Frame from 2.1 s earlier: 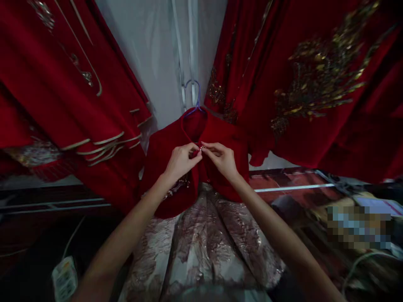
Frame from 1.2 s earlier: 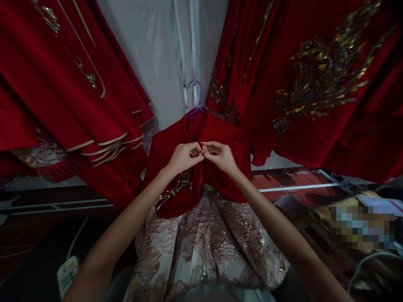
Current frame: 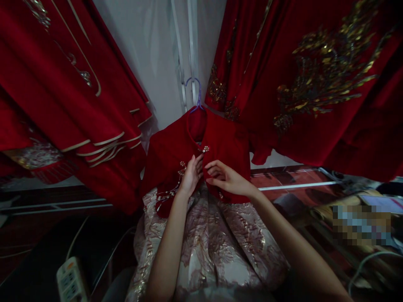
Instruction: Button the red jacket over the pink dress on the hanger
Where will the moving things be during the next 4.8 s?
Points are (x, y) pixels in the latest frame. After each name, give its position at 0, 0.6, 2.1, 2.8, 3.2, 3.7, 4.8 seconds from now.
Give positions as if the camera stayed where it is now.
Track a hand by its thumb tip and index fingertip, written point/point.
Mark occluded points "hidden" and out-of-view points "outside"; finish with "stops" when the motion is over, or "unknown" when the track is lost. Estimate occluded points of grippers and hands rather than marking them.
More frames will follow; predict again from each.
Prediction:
left hand: (193, 156)/(204, 154) (195, 176)/(195, 171) (187, 168)/(186, 164) (183, 175)/(184, 173) (192, 193)/(190, 186) (192, 190)/(193, 186) (195, 187)/(195, 183)
right hand: (209, 181)/(206, 171) (201, 178)/(205, 170) (192, 166)/(190, 163) (200, 172)/(198, 170) (205, 188)/(204, 180) (205, 188)/(206, 185) (198, 184)/(196, 178)

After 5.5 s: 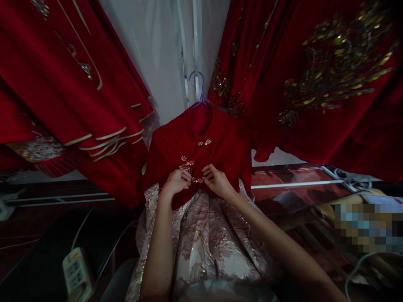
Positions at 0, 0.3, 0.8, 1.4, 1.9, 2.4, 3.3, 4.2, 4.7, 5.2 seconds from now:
red jacket with jeweled clasps: (201, 154) (201, 154) (202, 153) (202, 154) (204, 153) (204, 153) (212, 156) (211, 160) (204, 125) (159, 177)
pink brocade dress: (204, 234) (204, 234) (204, 234) (204, 234) (204, 234) (204, 234) (204, 234) (204, 234) (204, 234) (206, 213)
left hand: (191, 184)/(192, 179) (196, 185)/(194, 179) (200, 182)/(194, 180) (196, 169)/(192, 167) (189, 159)/(189, 159) unknown
right hand: (204, 178)/(203, 172) (212, 168)/(210, 164) (202, 182)/(202, 177) (203, 186)/(203, 180) (210, 190)/(206, 183) (211, 192)/(207, 184) (229, 195)/(221, 188) (200, 137)/(217, 128) (237, 120)/(240, 123) (247, 123)/(245, 139)

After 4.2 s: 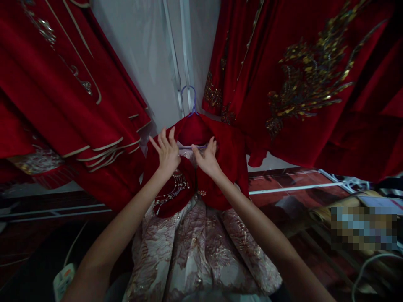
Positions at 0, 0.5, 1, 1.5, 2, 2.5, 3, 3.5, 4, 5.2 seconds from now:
red jacket with jeweled clasps: (195, 168) (191, 137) (148, 186) (151, 199) stops
pink brocade dress: (200, 243) (200, 243) (201, 221) (204, 218) (204, 221) (206, 224) (205, 226) (205, 225) (204, 219) (201, 217)
left hand: (177, 150)/(172, 129) (144, 140)/(144, 136) (147, 164)/(146, 166) (163, 134)/(164, 129) (152, 159)/(150, 164) (209, 158)/(207, 161) (206, 169)/(204, 173) (207, 169)/(204, 173) (176, 146)/(176, 149) (148, 150)/(148, 150)
right hand: (192, 145)/(209, 137) (227, 128)/(231, 131) (235, 132)/(235, 146) (237, 132)/(237, 134) (238, 156)/(241, 159) (233, 155)/(234, 158) (256, 146)/(255, 147) (240, 133)/(239, 135) (230, 125)/(234, 129) (229, 124)/(235, 128)

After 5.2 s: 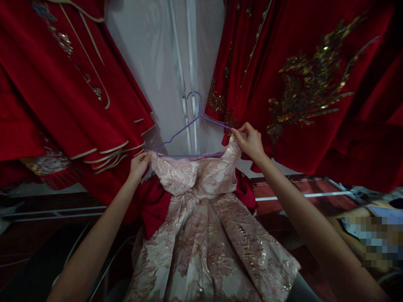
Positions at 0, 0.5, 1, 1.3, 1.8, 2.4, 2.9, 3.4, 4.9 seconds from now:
red jacket with jeweled clasps: (155, 203) (155, 203) (155, 203) (155, 203) (152, 197) (168, 174) (164, 174) (167, 171) (193, 174)
pink brocade dress: (204, 223) (205, 225) (205, 224) (205, 224) (205, 226) (209, 224) (199, 245) stops
left hand: (152, 153)/(153, 154) (151, 153)/(152, 156) (165, 134)/(169, 136) (159, 178)/(160, 172) (153, 167)/(155, 165) (180, 138)/(175, 140) (176, 141)/(170, 146) (175, 143)/(169, 147) (191, 161)/(190, 154)
right hand: (233, 130)/(239, 134) (233, 130)/(239, 134) (232, 131)/(238, 136) (231, 132)/(236, 137) (232, 131)/(237, 137) (232, 121)/(236, 136) unknown

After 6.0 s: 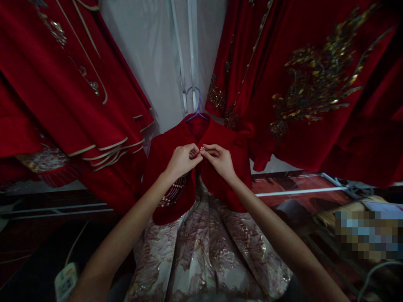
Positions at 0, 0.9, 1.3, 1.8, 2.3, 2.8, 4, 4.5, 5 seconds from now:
left hand: (201, 156)/(201, 156) (205, 153)/(204, 151) (200, 168)/(206, 168) (186, 174)/(187, 173) (183, 173)/(181, 169) (185, 171)/(184, 168) (181, 192)/(185, 187) (188, 193)/(188, 187) (189, 192)/(189, 190)
right hand: (203, 152)/(203, 147) (210, 170)/(210, 152) (220, 171)/(219, 160) (189, 182)/(194, 172) (190, 172)/(192, 165) (189, 169)/(189, 164) (202, 193)/(202, 185) (199, 191)/(201, 190) (191, 186)/(192, 185)

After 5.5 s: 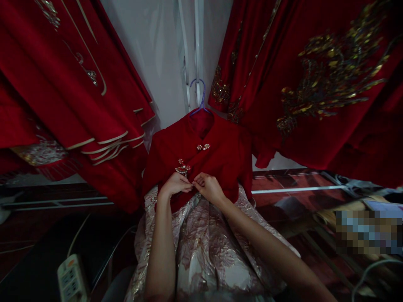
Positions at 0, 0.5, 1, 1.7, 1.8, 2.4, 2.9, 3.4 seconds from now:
left hand: (193, 188)/(193, 188) (190, 190)/(189, 183) (196, 189)/(191, 186) (190, 171)/(189, 171) (185, 166)/(186, 166) (181, 164)/(183, 164) (199, 162)/(199, 168) (207, 151)/(205, 146)
right hand: (195, 183)/(195, 182) (205, 188)/(204, 179) (204, 187)/(200, 182) (200, 191)/(203, 187) (203, 192)/(205, 188) (203, 193)/(204, 188) (213, 199)/(211, 194) (234, 199)/(229, 196)

